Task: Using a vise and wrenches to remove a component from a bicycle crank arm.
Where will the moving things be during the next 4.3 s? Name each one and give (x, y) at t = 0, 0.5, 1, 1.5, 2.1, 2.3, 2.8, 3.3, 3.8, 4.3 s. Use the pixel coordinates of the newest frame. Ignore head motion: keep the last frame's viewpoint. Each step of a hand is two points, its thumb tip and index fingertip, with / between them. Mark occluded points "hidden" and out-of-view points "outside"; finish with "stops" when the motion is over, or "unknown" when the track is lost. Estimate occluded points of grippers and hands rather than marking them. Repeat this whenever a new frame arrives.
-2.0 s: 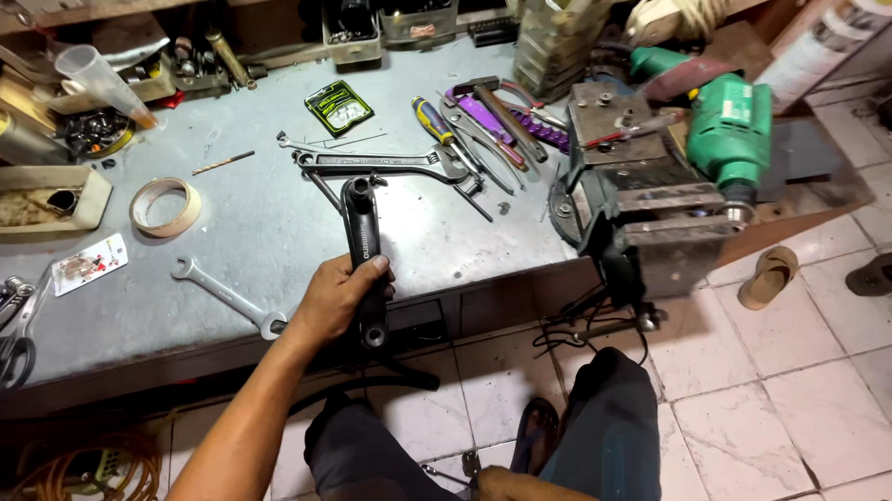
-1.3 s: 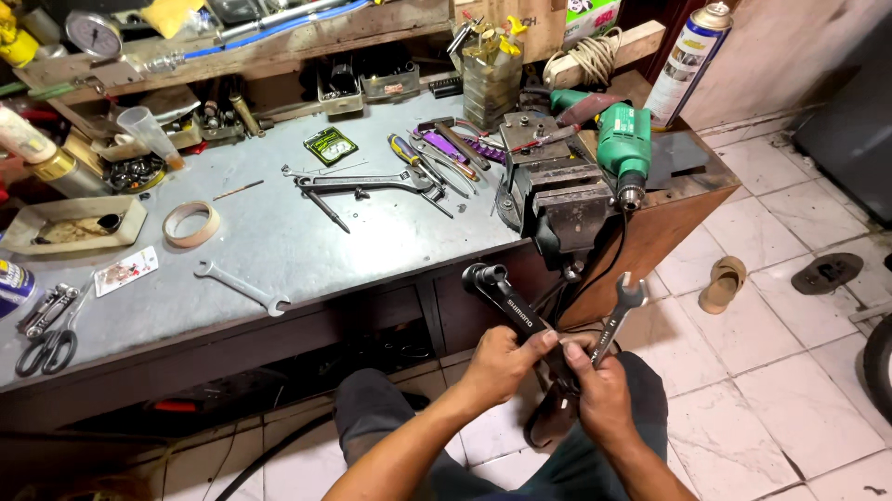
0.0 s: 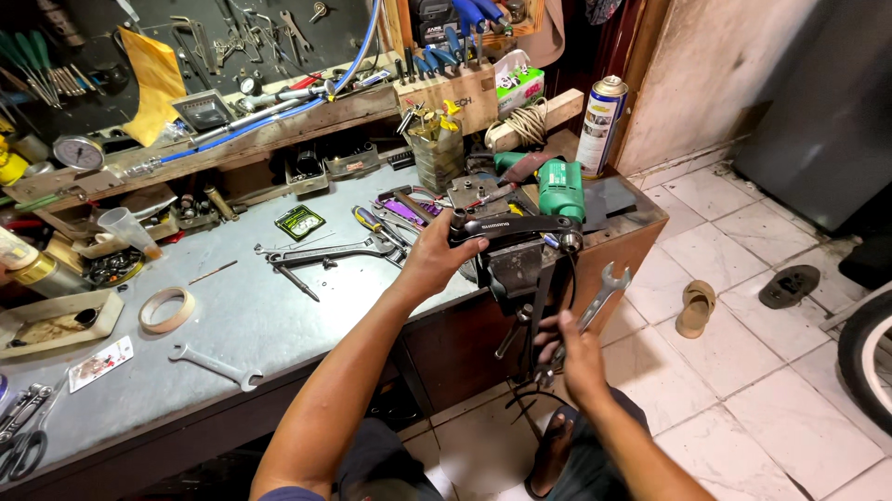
black bicycle crank arm: (513, 227) (501, 230) (505, 230) (508, 231) (496, 239) (492, 241) (492, 241) (501, 241) (503, 242) (484, 251)
silver open-end wrench: (584, 323) (612, 316) (568, 349) (490, 367) (477, 372) (529, 378) (481, 369) (564, 354) (557, 364) (596, 363)
steel bench vise handle: (511, 334) (561, 300) (558, 319) (515, 335) (499, 336) (539, 337) (492, 339) (525, 304) (555, 330) (562, 323)
left hand: (483, 243)/(465, 228) (474, 252)/(460, 236) (480, 250)/(465, 235) (483, 251)/(468, 237) (472, 264)/(457, 240) (466, 266)/(451, 242) (464, 266)/(451, 248) (474, 263)/(462, 248) (477, 261)/(465, 241) (453, 273)/(443, 253)
right hand: (568, 312)/(542, 325) (587, 305)/(561, 307) (552, 338)/(551, 356) (508, 374)/(489, 369) (484, 374)/(484, 380) (541, 374)/(530, 369) (491, 372)/(479, 372) (530, 341)/(514, 349) (564, 365)/(555, 356) (568, 343)/(572, 355)

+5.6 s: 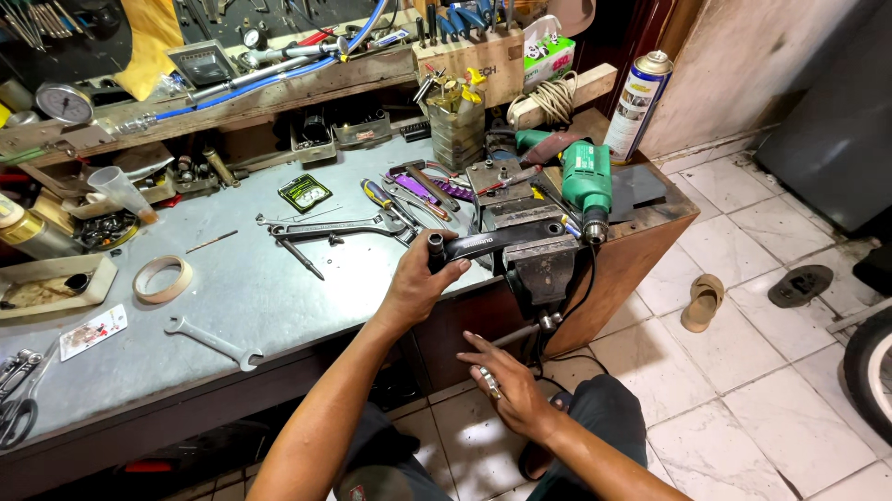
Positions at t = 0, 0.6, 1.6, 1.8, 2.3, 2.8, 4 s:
silver open-end wrench: (491, 383) (528, 386) (655, 292) (638, 314) (595, 332) (554, 424) (567, 414)
steel bench vise handle: (510, 337) (512, 336) (592, 308) (587, 314) (572, 319) (568, 327) (568, 327)
left hand: (464, 262)/(453, 241) (444, 272)/(429, 239) (513, 383)/(508, 394) (501, 410)/(497, 422) (495, 424)/(493, 434) (522, 451)/(522, 443) (473, 256)/(454, 254)
right hand: (473, 372)/(456, 357) (504, 370)/(488, 359) (638, 282)/(634, 299) (630, 297)/(623, 314) (591, 320)/(584, 334) (562, 398)/(538, 401) (565, 425)/(569, 428)

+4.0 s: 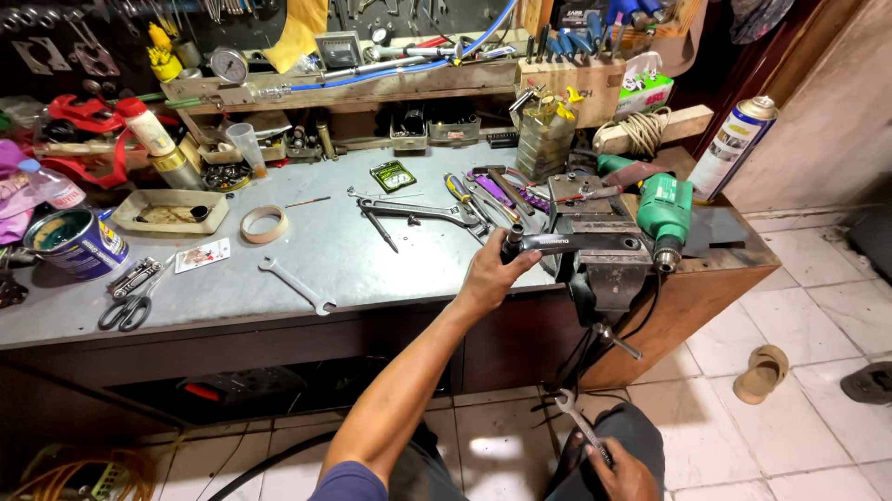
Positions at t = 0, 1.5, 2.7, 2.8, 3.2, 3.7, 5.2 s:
silver open-end wrench: (592, 437) (591, 248) (570, 241) (571, 240) stops
right hand: (589, 446)/(592, 453) (596, 262)/(609, 243) (575, 241)/(571, 230) (572, 239)/(569, 230) (557, 240)/(557, 229) stops

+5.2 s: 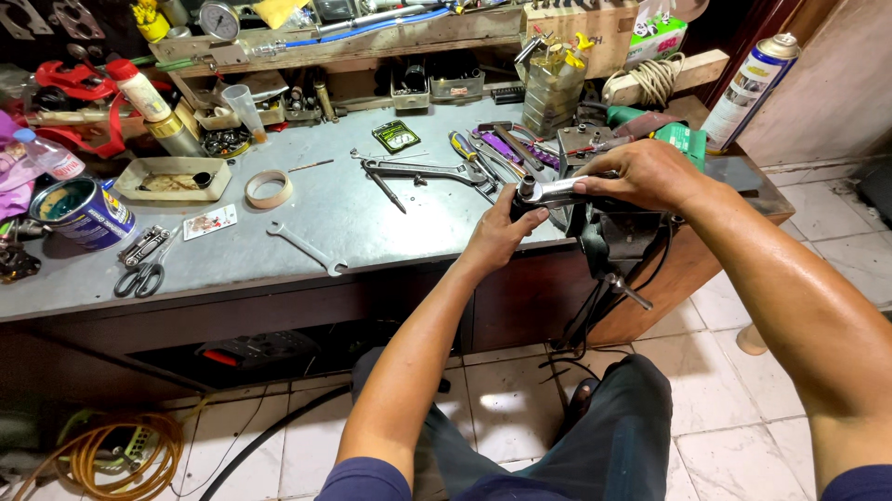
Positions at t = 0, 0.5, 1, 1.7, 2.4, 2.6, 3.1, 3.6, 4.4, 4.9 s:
right hand: (578, 187)/(577, 180) (576, 183)/(578, 176) (570, 160)/(600, 163) (572, 155)/(604, 170) (572, 158)/(600, 170) (572, 158)/(600, 169) (573, 178)/(600, 161) (589, 182)/(617, 163) (597, 181)/(630, 167) (602, 159)/(632, 161)

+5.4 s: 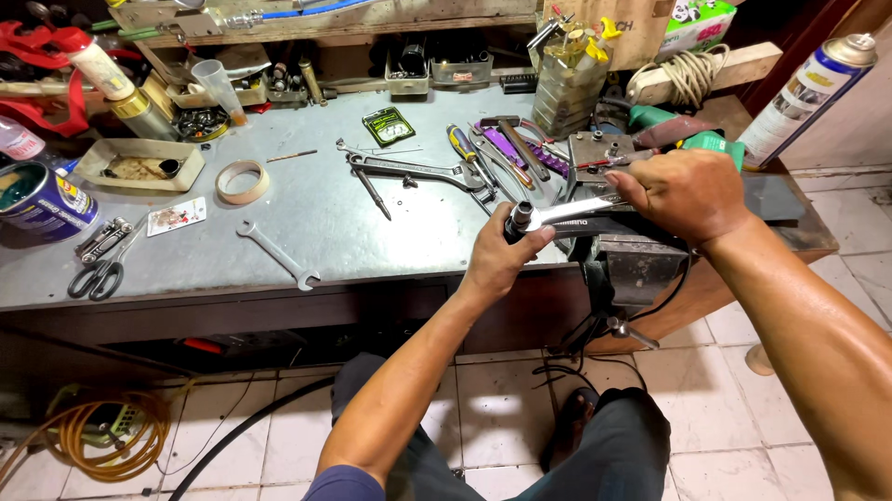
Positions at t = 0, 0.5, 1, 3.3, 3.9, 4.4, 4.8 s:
silver open-end wrench: (596, 203) (597, 204) (599, 200) (604, 420) (597, 422) (599, 417) (669, 396)
right hand: (614, 172)/(658, 193) (619, 169)/(648, 192) (620, 173)/(647, 191) (619, 422)/(631, 453) (612, 422)/(629, 452) (606, 427)/(628, 453) (657, 418)/(637, 422)

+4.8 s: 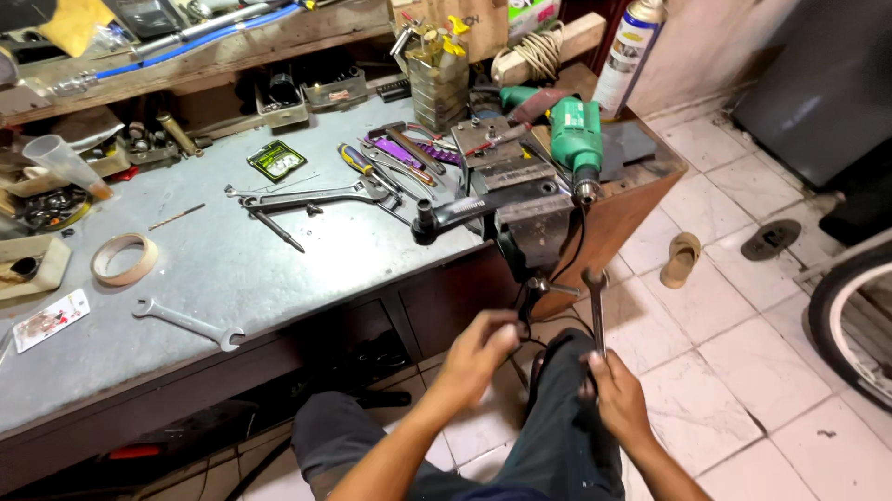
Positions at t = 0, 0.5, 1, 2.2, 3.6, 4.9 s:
silver open-end wrench: (599, 334) (837, 265) (617, 329) hidden (497, 199) (485, 179)
steel bench vise handle: (557, 288) (555, 288) (551, 291) (544, 295) (534, 292) (534, 292)
left hand: (509, 332)/(520, 326) (530, 276)/(548, 292) (537, 279)/(553, 292) (536, 279)/(543, 290) (411, 229)/(409, 208) (447, 220)/(422, 175)
right hand: (596, 357)/(581, 366) (788, 300)/(756, 302) (619, 354)/(612, 371) (835, 343)/(832, 320) (531, 203)/(517, 179) (494, 182)/(515, 156)

